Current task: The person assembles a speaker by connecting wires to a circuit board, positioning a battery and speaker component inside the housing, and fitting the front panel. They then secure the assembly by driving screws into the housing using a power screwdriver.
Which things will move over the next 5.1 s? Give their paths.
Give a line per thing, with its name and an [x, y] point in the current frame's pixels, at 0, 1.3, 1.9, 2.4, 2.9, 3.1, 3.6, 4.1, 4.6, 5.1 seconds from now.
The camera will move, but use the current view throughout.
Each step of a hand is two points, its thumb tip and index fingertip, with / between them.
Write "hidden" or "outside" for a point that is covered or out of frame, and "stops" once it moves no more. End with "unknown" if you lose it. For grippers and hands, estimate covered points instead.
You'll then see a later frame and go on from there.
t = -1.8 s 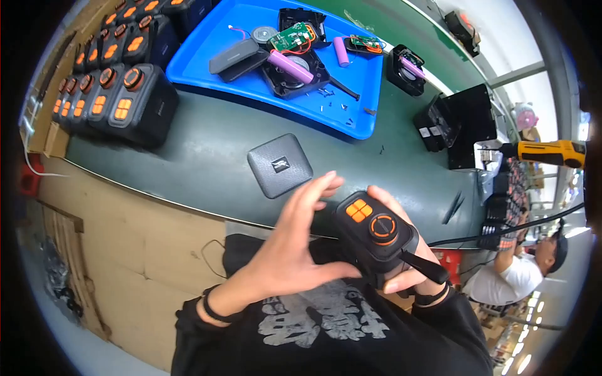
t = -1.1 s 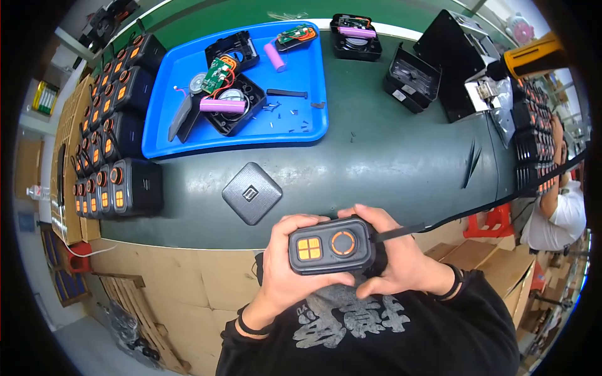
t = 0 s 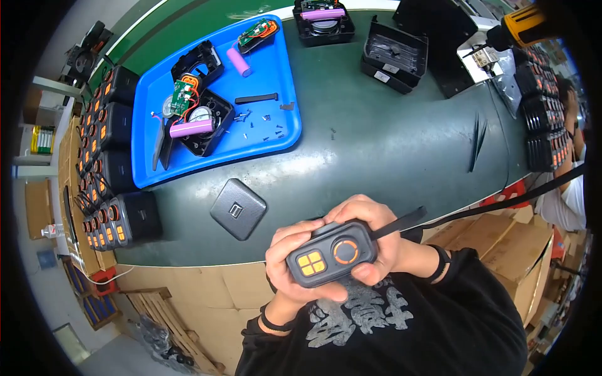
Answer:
black speaker with orange buttons and strap: [331, 254] [330, 238] [336, 237] [333, 223] [336, 218] [338, 219] [348, 206] [345, 207] [202, 247] [212, 258]
left hand: [350, 304]/[297, 233] [328, 275]/[295, 209] [337, 224]/[317, 202] [336, 185]/[301, 189] [342, 179]/[303, 193] [337, 178]/[306, 185] [372, 237]/[320, 157] [341, 233]/[323, 158] [259, 274]/[159, 202] [214, 299]/[178, 215]
right hand: [344, 278]/[335, 219] [346, 263]/[340, 197] [351, 252]/[349, 213] [343, 229]/[376, 210] [349, 227]/[380, 201] [349, 230]/[369, 172] [348, 232]/[371, 161] [348, 245]/[371, 161] [372, 248]/[379, 202] [343, 225]/[330, 199]

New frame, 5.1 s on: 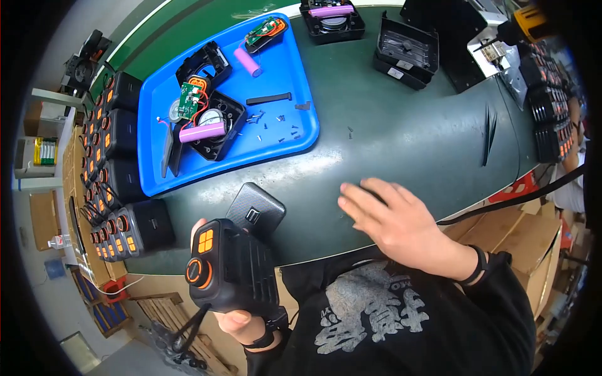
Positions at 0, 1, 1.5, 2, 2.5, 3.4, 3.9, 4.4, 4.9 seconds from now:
black speaker with orange buttons and strap: [233, 267] [328, 264] [371, 267] [373, 246] [361, 224] [374, 216] [374, 212] [377, 225] [381, 220]
left hand: [240, 312]/[193, 224] [354, 294]/[289, 216] [380, 290]/[344, 233] [382, 270]/[358, 199] [365, 255]/[354, 173] [376, 246]/[364, 172] [378, 245]/[367, 177] [382, 245]/[373, 179] [392, 240]/[379, 176]
right hand: [364, 225]/[350, 199] [372, 211]/[366, 189] [407, 330]/[374, 208] [400, 317]/[379, 191] [425, 288]/[394, 171] [382, 236]/[388, 164] [384, 231]/[390, 153] [384, 227]/[397, 147] [461, 300]/[486, 261]

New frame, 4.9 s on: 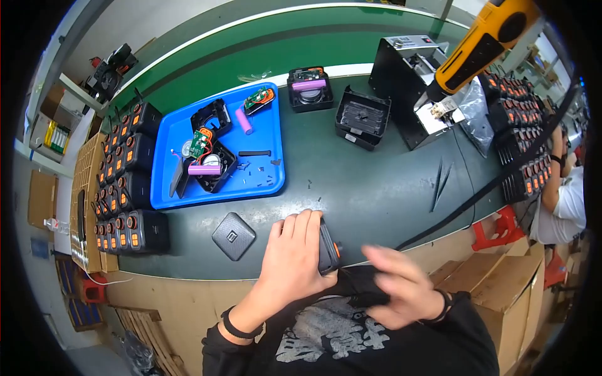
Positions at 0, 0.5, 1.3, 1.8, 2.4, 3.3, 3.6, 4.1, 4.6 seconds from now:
yellow power screwdriver: [478, 49] [478, 49] [490, 106] [507, 182] [506, 180] [473, 272] [466, 279] [460, 284] [452, 294]
small black screw: [319, 199] [319, 199] [319, 199] hidden hidden [327, 282] [321, 287] [319, 288] [325, 284]
left hand: [332, 265]/[319, 214] [341, 264]/[325, 205] [331, 251]/[310, 199] [309, 206]/[311, 198] [317, 203]/[319, 197] [329, 285]/[321, 271] [323, 289]/[313, 277] [320, 290]/[316, 279] [326, 286]/[322, 275]
right hand: [371, 309]/[377, 271] [532, 58]/[495, 26] [551, 115]/[443, 48] [504, 214]/[489, 120] [501, 209]/[485, 123] [510, 326]/[542, 242] [498, 338]/[521, 264] [488, 349]/[504, 289] [464, 370]/[496, 301]

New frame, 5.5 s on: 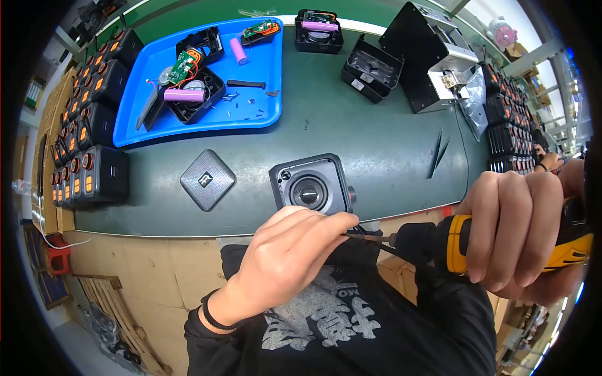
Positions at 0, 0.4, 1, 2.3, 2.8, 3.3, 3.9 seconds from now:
black speaker with orange buttons and strap: [309, 188] [309, 188] [309, 188] [309, 188] [322, 192] [320, 190] [316, 188]
yellow power screwdriver: [503, 243] [502, 247] [496, 247] [507, 236] [482, 239] [394, 216] [362, 193]
small black screw: [346, 234] [348, 235] hidden [347, 225] [314, 221] hidden hidden
left hand: [339, 238]/[346, 220] [340, 240]/[348, 224] [341, 232]/[348, 224] [336, 234]/[333, 161] [330, 213]/[322, 156] [327, 212]/[316, 153] [323, 208]/[312, 154]
right hand: [547, 313]/[571, 229] [548, 308]/[545, 263] [548, 305]/[572, 198] [546, 287]/[558, 149] [500, 285]/[521, 148] [363, 276]/[406, 188] [344, 263]/[341, 195]

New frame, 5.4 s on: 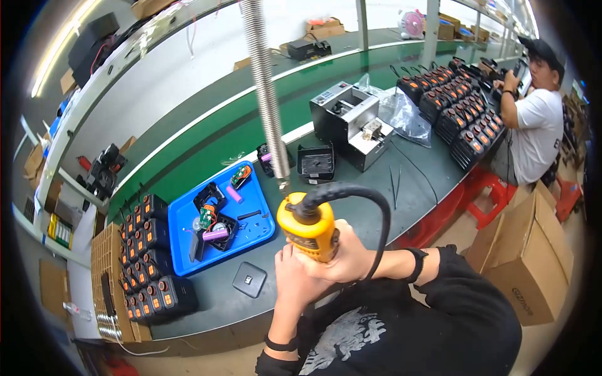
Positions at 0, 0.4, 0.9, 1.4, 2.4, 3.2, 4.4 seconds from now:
yellow power screwdriver: [310, 230] [332, 224] [374, 159] [384, 149] [377, 163] [343, 216] [313, 215]
small black screw: [295, 224] [295, 224] [295, 224] [295, 224] hidden [322, 274] [287, 255]
left hand: [336, 270]/[319, 246] [332, 268]/[313, 239] [331, 272]/[305, 231] [284, 235]/[282, 228] [288, 227]/[286, 225] [317, 278]/[311, 272] [333, 276]/[297, 243]
right hand: [299, 263]/[289, 236] [300, 262]/[292, 236] [362, 169]/[344, 135] [378, 158]/[360, 133] [377, 168]/[357, 138] [369, 205]/[335, 173] [323, 208]/[299, 176]

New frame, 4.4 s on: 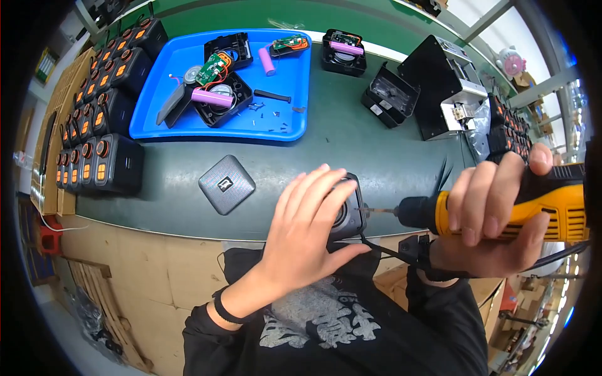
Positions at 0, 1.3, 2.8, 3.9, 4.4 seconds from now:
black speaker with orange buttons and strap: [339, 207] [340, 206] [342, 210] [337, 216] [332, 220]
yellow power screwdriver: [508, 207] [401, 123] [456, 141] [482, 178] [470, 188]
small black screw: [361, 210] [318, 158] [338, 159] [396, 189] hidden
left hand: [356, 248]/[352, 184] [337, 238]/[329, 173] [338, 241]/[333, 173] [335, 224]/[330, 173] [353, 242]/[332, 173]
right hand: [549, 224]/[538, 144] [401, 149]/[409, 91] [497, 146]/[498, 88] [504, 199]/[512, 188] [536, 181]/[531, 130]

